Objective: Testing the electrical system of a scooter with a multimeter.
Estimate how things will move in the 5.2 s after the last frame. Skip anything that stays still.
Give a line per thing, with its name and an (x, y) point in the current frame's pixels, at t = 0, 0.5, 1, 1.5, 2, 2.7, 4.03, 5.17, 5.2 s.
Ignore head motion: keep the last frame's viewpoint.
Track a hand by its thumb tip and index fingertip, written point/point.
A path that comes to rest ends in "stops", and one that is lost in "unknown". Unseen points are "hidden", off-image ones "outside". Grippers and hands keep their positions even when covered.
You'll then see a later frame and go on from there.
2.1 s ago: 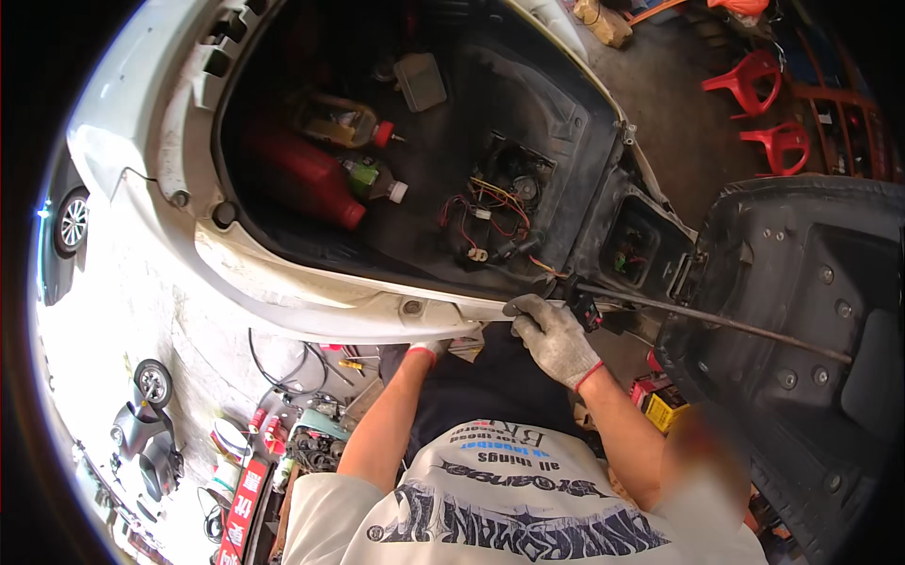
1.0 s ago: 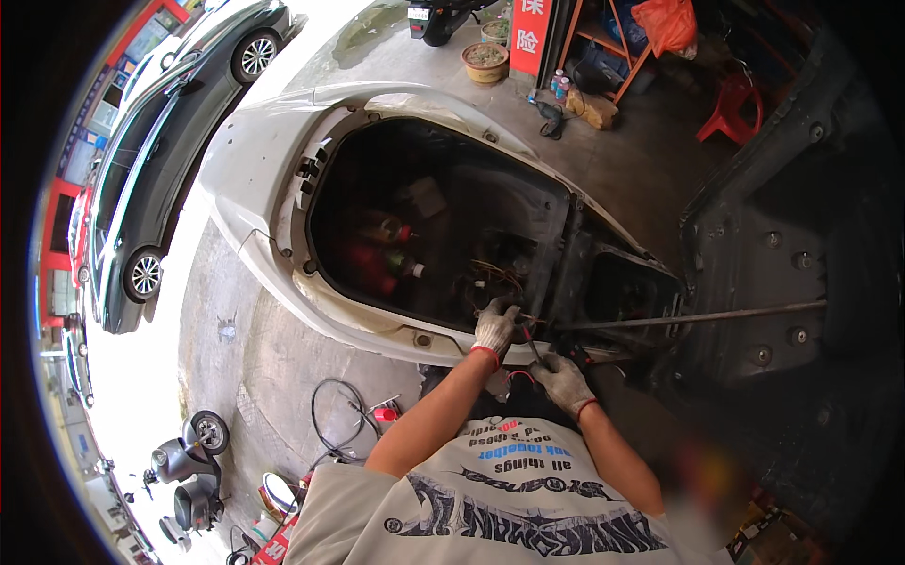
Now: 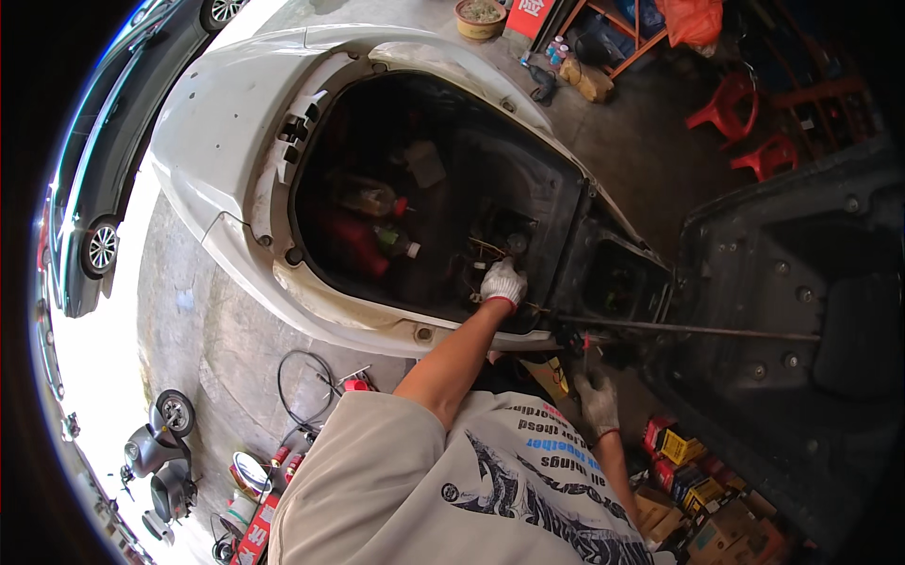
red multimeter test probe: (585, 353) (566, 306) (549, 316) (548, 321) (548, 323) (536, 329) (538, 327) (526, 329) (526, 329)
left hand: (520, 271)/(509, 262) (532, 291)/(524, 277) (533, 309)/(528, 294) (534, 312)/(526, 293) (531, 315)/(529, 297) (524, 313)/(526, 299) (527, 304)/(533, 303) (527, 308)/(524, 297) (528, 309)/(525, 298)
right hand: (581, 372)/(580, 379) (570, 329)/(574, 326) (565, 330)/(568, 318) (564, 332)/(568, 321) (561, 335)/(565, 323) (544, 343)/(547, 335) (543, 345)/(546, 337) (551, 321)/(555, 319) (557, 315)/(561, 313)

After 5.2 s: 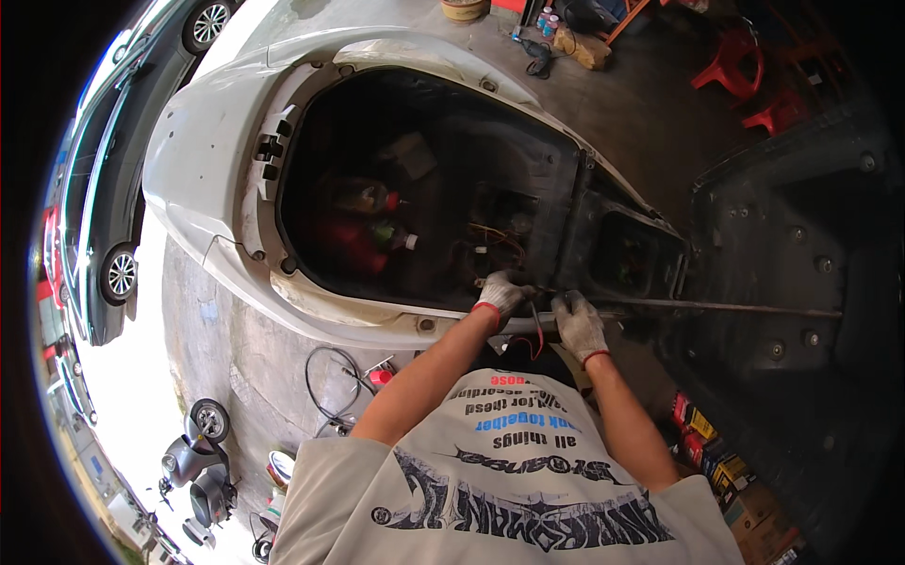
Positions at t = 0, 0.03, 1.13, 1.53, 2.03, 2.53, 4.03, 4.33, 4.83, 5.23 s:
right hand: (557, 302)/(562, 298) (562, 294)/(568, 292) (502, 251)/(496, 245) stops

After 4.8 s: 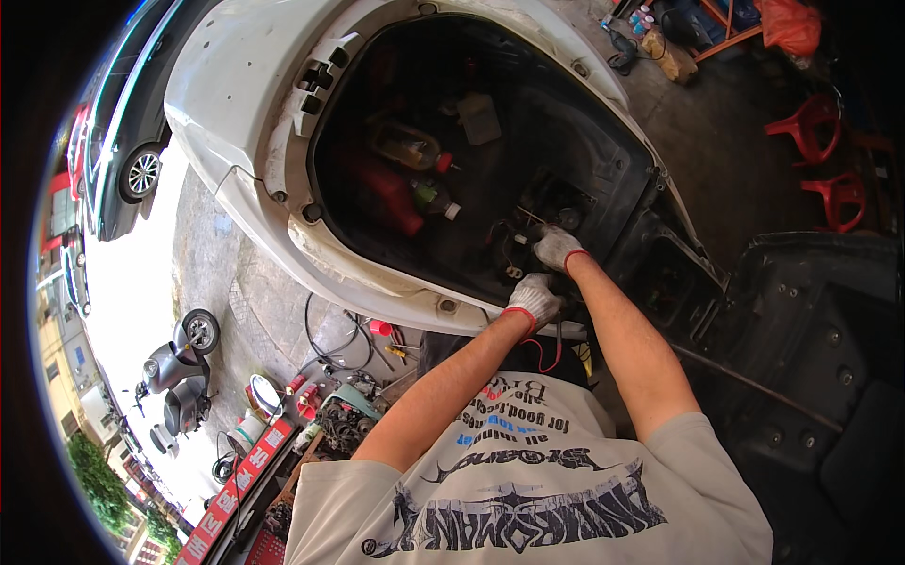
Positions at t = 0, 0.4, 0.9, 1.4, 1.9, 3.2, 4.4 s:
left hand: (566, 300)/(559, 286) (564, 301)/(560, 287) (563, 300)/(561, 287) (562, 299)/(558, 286) (560, 299)/(558, 286) (562, 296)/(557, 282) (549, 256)/(555, 244)
right hand: (537, 245)/(534, 234) (536, 245)/(533, 234) (538, 242)/(531, 234) (539, 243)/(532, 235) (539, 242)/(533, 235) (568, 236)/(571, 224) (592, 398)/(594, 390)

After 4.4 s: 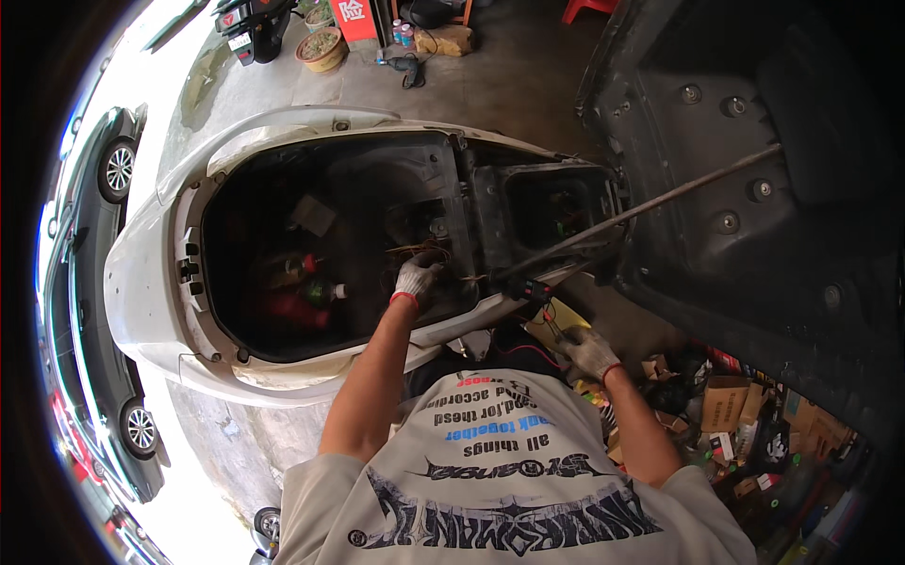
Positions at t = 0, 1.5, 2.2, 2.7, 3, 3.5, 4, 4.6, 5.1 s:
red multimeter test probe: (552, 322) (582, 328) hidden hidden hidden hidden hidden hidden hidden
left hand: (438, 266)/(438, 255) (334, 306)/(330, 296) stops

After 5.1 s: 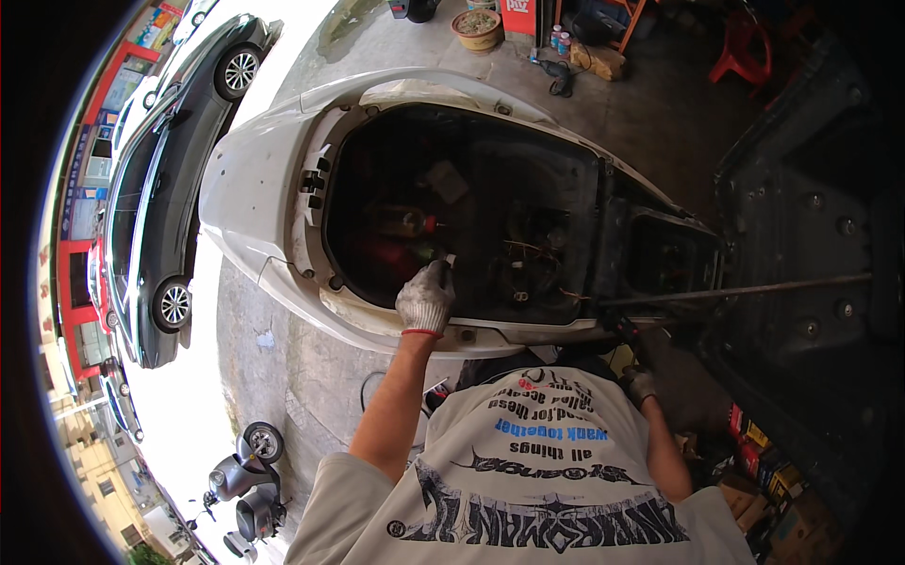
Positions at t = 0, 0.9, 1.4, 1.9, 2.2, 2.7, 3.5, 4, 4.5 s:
right hand: (625, 368)/(622, 369) (624, 370)/(621, 371) (623, 370)/(620, 372) (621, 370)/(619, 375) (621, 370)/(620, 377) (620, 368)/(617, 374) (617, 370)/(614, 373) (609, 389)/(608, 394) (592, 373)/(598, 370)

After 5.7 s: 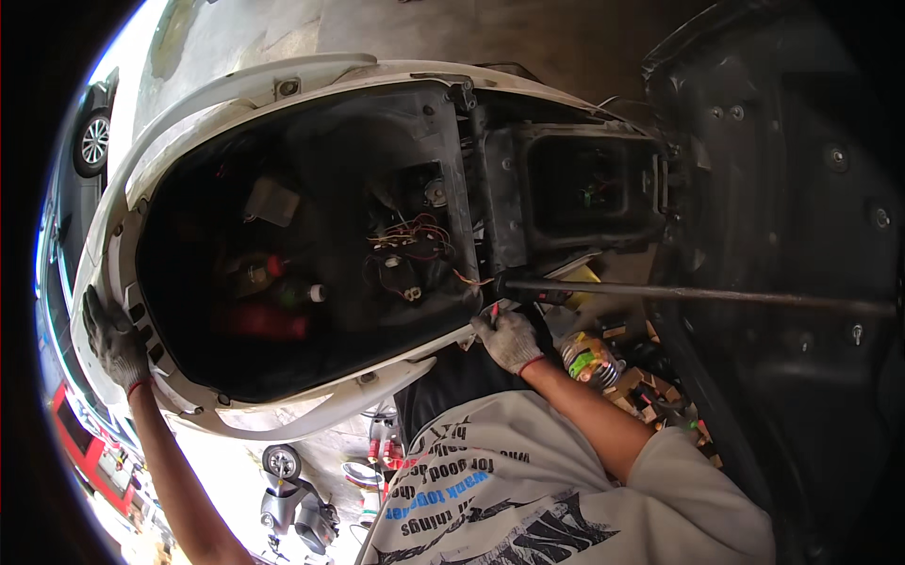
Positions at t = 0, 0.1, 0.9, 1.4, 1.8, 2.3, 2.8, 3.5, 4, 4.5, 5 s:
red multimeter test probe: (493, 314) (496, 313) (490, 315) (491, 315) (491, 315) (491, 316) (491, 315) (492, 316) (502, 328) (522, 360) (533, 375)
right hand: (474, 322)/(482, 324) (476, 321)/(484, 322) (470, 321)/(482, 321) (470, 323)/(482, 323) (471, 324)/(485, 324) (473, 322)/(481, 322) (473, 325)/(483, 321) (475, 328)/(485, 323) (486, 332)/(496, 328) (505, 361)/(512, 358) (515, 371)/(517, 371)

